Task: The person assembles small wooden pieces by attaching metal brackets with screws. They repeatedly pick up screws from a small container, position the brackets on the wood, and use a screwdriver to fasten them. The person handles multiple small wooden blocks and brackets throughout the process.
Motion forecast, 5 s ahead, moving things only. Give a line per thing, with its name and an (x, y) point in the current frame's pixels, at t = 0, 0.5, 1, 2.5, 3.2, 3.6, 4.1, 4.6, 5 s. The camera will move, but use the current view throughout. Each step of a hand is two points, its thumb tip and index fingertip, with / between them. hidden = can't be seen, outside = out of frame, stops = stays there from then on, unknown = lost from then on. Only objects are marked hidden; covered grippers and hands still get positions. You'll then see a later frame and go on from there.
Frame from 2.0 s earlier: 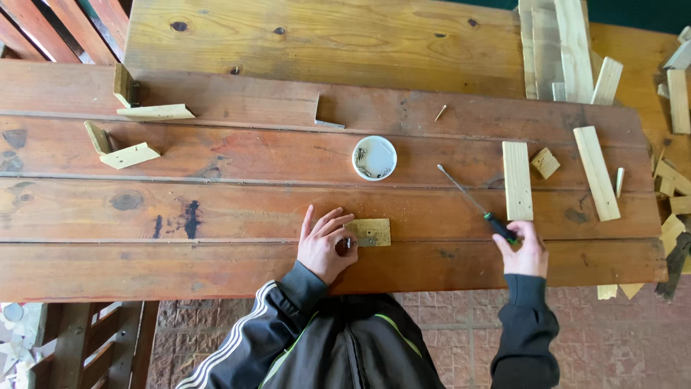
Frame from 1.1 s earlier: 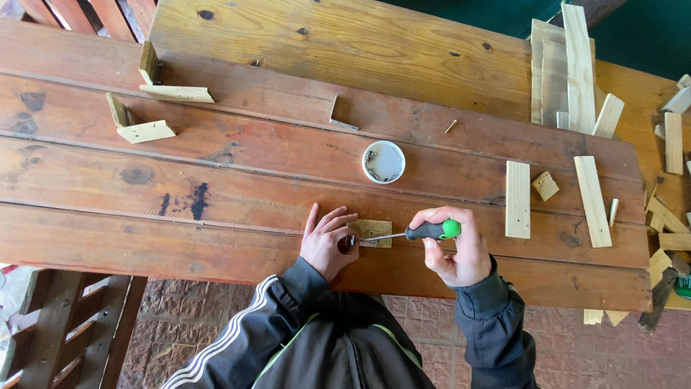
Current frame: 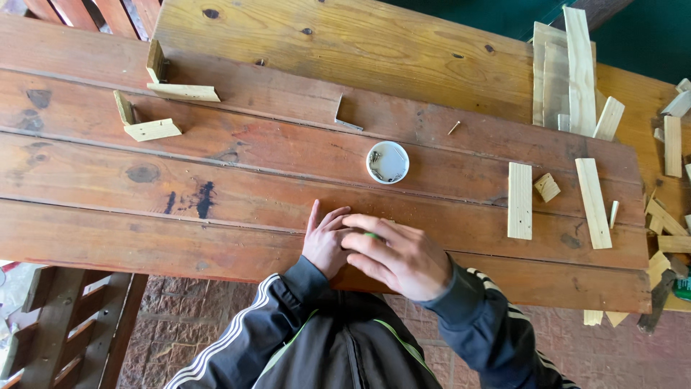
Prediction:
screwdriver with black and green handle: (370, 236) (358, 253) (346, 269) (460, 238) (428, 246) stops
small wooden block with metal bracket: (369, 228) (373, 228) (375, 229) (368, 234) (347, 241) (327, 244) (306, 247) (297, 248) (321, 267)
rectangular pale wooden slat with holes: (520, 201) (520, 201) (520, 201) (520, 201) (520, 201) (520, 201) (523, 200) (407, 216) (361, 238)
left hand: (357, 248)/(359, 234) (358, 246)/(360, 232) (355, 242)/(359, 227) (358, 247)/(359, 222) (343, 237)/(335, 203) (321, 223)/(324, 209) (297, 218)/(313, 219) (295, 217)/(299, 222) (330, 234)/(327, 237)
right hand: (349, 255)/(340, 242) (338, 273)/(342, 243) (337, 287)/(331, 262) (492, 245)/(492, 239) (439, 263)/(438, 255) (443, 250)/(447, 240) (506, 222)/(544, 209) (417, 242)/(433, 212) (359, 257)/(365, 220)

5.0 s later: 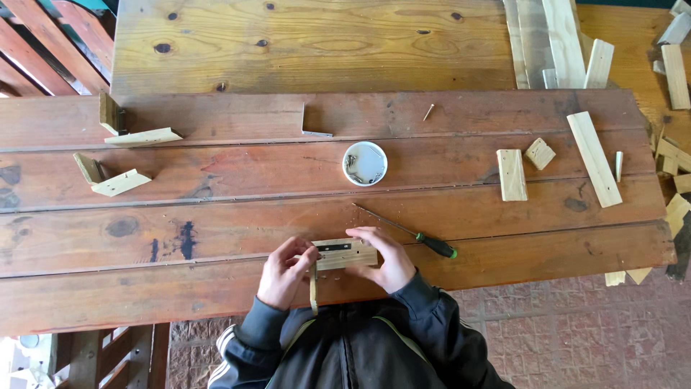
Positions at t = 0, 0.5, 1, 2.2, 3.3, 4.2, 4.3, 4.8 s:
screwdriver with black and green handle: (417, 236) (417, 236) (417, 236) (417, 236) (417, 236) (418, 237) (418, 238) (451, 227)
small wooden block with metal bracket: (313, 284) (333, 261) (339, 258) (334, 260) stops
left hand: (316, 250)/(315, 252) (318, 262)/(331, 229) (339, 275)/(342, 232) (344, 272)/(340, 240) (341, 270)/(338, 240) (340, 272)/(337, 242) stops
right hand: (345, 270)/(346, 230) (360, 238)/(358, 237) (357, 241)/(359, 236) (364, 244)/(362, 238) (364, 246)/(362, 238) (427, 255)/(431, 230) (431, 255)/(432, 235) (469, 222)/(478, 213)

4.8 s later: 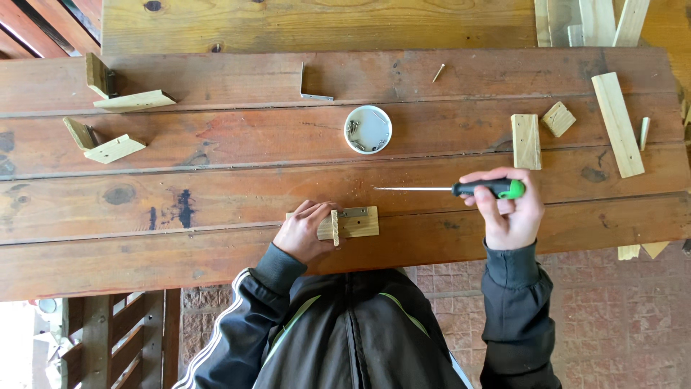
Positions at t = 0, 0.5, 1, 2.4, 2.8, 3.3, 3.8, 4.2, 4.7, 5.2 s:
screwdriver with black and green handle: (459, 189) (424, 189) (437, 166) (437, 166) (437, 166) (437, 166) (437, 166) (437, 166) (437, 166) (433, 174)
right hand: (478, 188)/(489, 179) (436, 197)/(440, 190) (357, 130)/(358, 121) (350, 220)/(348, 214) (347, 219)/(348, 209) (343, 221)/(346, 210) (343, 218)/(346, 213) (346, 212)/(345, 208) (380, 200)/(381, 190) (465, 187)/(464, 172)

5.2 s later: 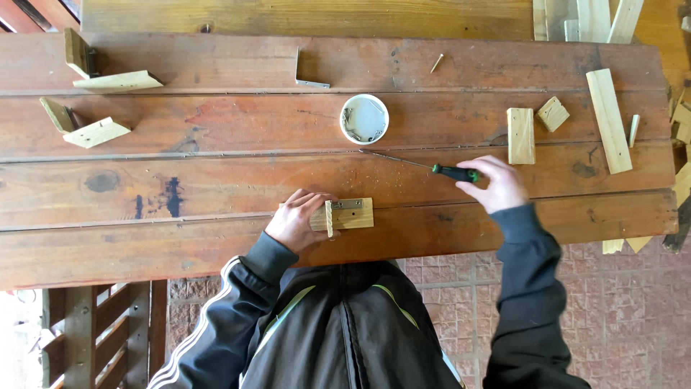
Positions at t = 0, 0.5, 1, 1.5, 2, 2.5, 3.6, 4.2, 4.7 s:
screwdriver with black and green handle: (433, 168) (421, 180) (375, 179) (357, 189) (347, 185) (348, 191) (358, 193) stops
right hand: (460, 181)/(460, 166) (430, 187)/(439, 145) (382, 180)/(382, 150) (370, 194)/(352, 177) (338, 198)/(352, 168) (339, 207)/(353, 173) (355, 199)/(355, 168) (361, 201)/(362, 169) (355, 200)/(356, 169)

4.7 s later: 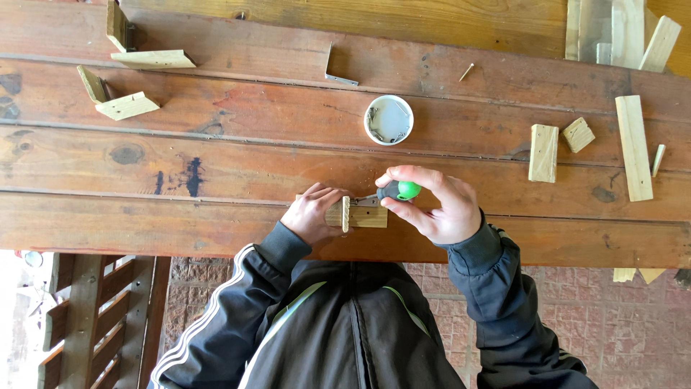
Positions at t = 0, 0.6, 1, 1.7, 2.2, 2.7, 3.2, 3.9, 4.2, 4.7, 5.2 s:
screwdriver with black and green handle: (387, 193) (382, 190) (378, 190) (457, 155) (448, 174) stops
small metal screw: (355, 202) (356, 202) (355, 203) (372, 179) (372, 179) (368, 161) (362, 176) (355, 200) stops
right hand: (383, 200)/(389, 169) (385, 203)/(379, 166) (380, 203)/(374, 165) (474, 126)/(486, 104) (449, 156)/(477, 140) (375, 168)/(371, 157) (367, 183)/(364, 172) (362, 204)/(359, 197) (358, 208)/(357, 201) stops

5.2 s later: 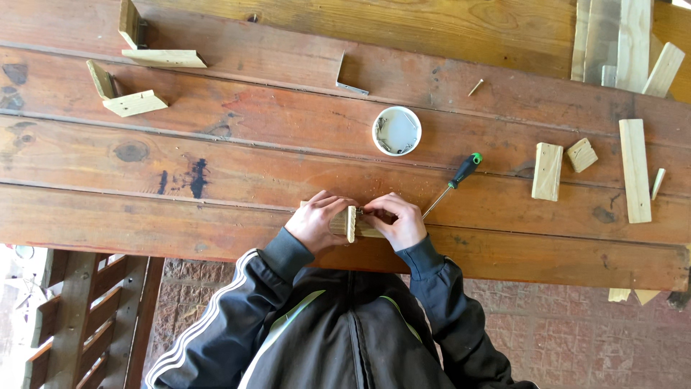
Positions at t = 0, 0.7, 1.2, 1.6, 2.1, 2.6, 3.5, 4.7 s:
right hand: (362, 216)/(363, 211) (361, 218)/(362, 211) (357, 217)/(363, 215) (358, 216)/(362, 211) (360, 222)/(362, 205) (360, 216)/(364, 208) (362, 215)/(361, 210) (448, 173)/(462, 185)

